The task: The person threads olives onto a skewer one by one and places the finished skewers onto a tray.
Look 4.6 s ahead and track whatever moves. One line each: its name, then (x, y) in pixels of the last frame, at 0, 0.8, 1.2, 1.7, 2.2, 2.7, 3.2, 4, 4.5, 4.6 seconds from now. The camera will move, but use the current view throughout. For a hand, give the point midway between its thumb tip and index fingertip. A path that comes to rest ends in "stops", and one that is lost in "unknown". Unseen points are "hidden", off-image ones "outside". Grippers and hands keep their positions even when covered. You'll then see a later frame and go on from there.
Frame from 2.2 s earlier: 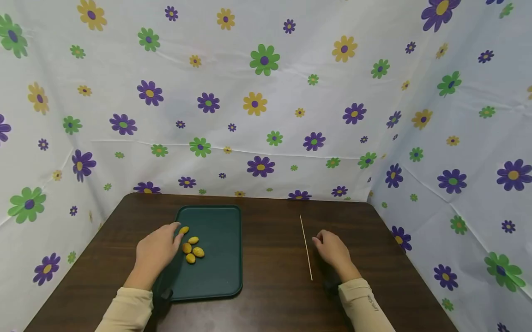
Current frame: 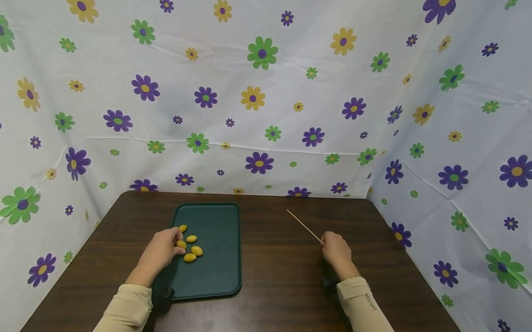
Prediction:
wooden skewer: (311, 231) (305, 225) (306, 225) (302, 225) (300, 224) (296, 221) (293, 220) (289, 218) stops
yellow olive: (180, 244) (180, 242) (181, 242) (183, 240) (187, 234) (191, 230) (193, 227) (196, 224) stops
left hand: (180, 249) (178, 248) (180, 247) (182, 245) (185, 239) (189, 236) (191, 232) (194, 228) stops
right hand: (324, 247) (329, 237) (329, 235) (327, 233) (326, 231) (323, 228) (318, 226) (315, 223) stops

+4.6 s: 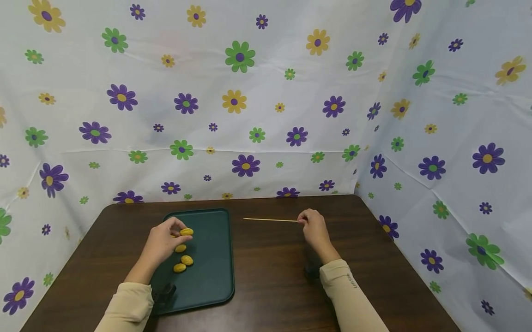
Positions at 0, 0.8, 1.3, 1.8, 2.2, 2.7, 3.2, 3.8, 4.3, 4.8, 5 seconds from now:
wooden skewer: (274, 219) (271, 219) (268, 220) (266, 221) (265, 220) (260, 221) (256, 224) (251, 226) (246, 229) stops
yellow olive: (186, 231) (189, 230) (191, 230) (194, 230) (196, 230) (198, 230) (202, 232) (206, 234) stops
left hand: (185, 236) (187, 235) (189, 235) (192, 234) (194, 234) (197, 234) (201, 237) (205, 238) stops
right hand: (300, 223) (297, 222) (295, 222) (292, 222) (290, 222) (286, 222) (283, 225) (278, 227) (274, 228) stops

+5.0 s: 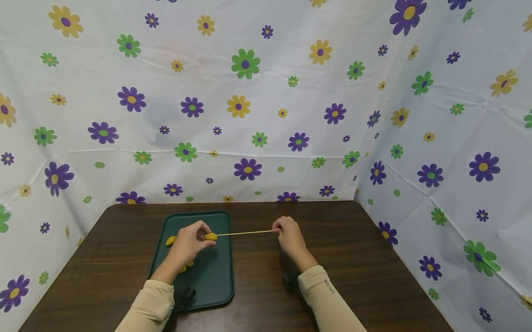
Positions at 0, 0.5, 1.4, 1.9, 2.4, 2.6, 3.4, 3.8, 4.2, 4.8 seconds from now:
wooden skewer: (247, 232) (247, 232) (243, 235) (241, 236) (239, 237) (240, 237) (237, 237) (235, 238) stops
left hand: (211, 241) (212, 240) (214, 245) (215, 245) (215, 245) (216, 246) (218, 246) stops
right hand: (274, 233) (274, 232) (272, 235) (271, 236) (269, 237) (269, 237) (268, 238) (265, 238) stops

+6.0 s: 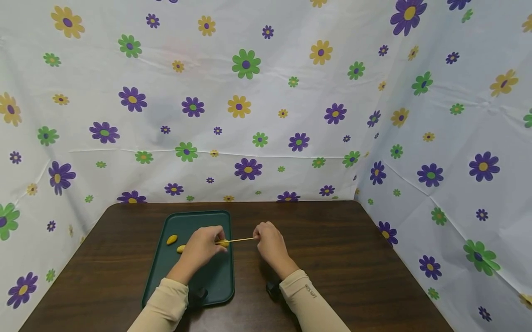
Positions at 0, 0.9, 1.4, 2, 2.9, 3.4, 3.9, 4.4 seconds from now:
yellow olive: (223, 243) (223, 242) (224, 242) (225, 244) (228, 244) (243, 237) (247, 237) (243, 240)
left hand: (223, 249) (223, 249) (224, 249) (225, 250) (228, 251) (195, 242) (187, 263) (185, 256)

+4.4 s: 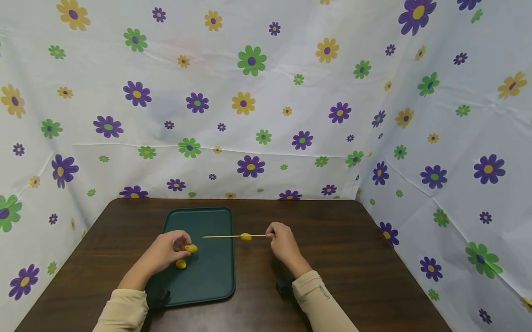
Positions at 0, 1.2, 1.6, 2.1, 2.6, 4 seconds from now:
yellow olive: (191, 248) (198, 243) (198, 242) (200, 244) (202, 240) (205, 243)
left hand: (187, 252) (194, 247) (194, 247) (196, 248) (199, 240) (204, 247)

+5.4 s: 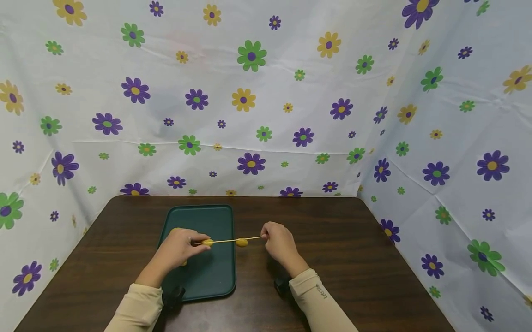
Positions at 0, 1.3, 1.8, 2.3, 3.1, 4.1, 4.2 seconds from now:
wooden skewer: (230, 241) (227, 242) (226, 241) (225, 242) (224, 242) (245, 237) (245, 237)
yellow olive: (242, 243) (238, 243) (237, 244) (236, 244) (234, 245) (255, 238) (256, 239)
yellow olive: (206, 243) (212, 243) (214, 243) (216, 244) (219, 243) (242, 236) (242, 237)
left hand: (207, 247) (212, 248) (215, 247) (216, 248) (220, 248) (183, 263) (183, 266)
right hand: (265, 240) (261, 241) (261, 242) (259, 242) (257, 243) (277, 239) (277, 239)

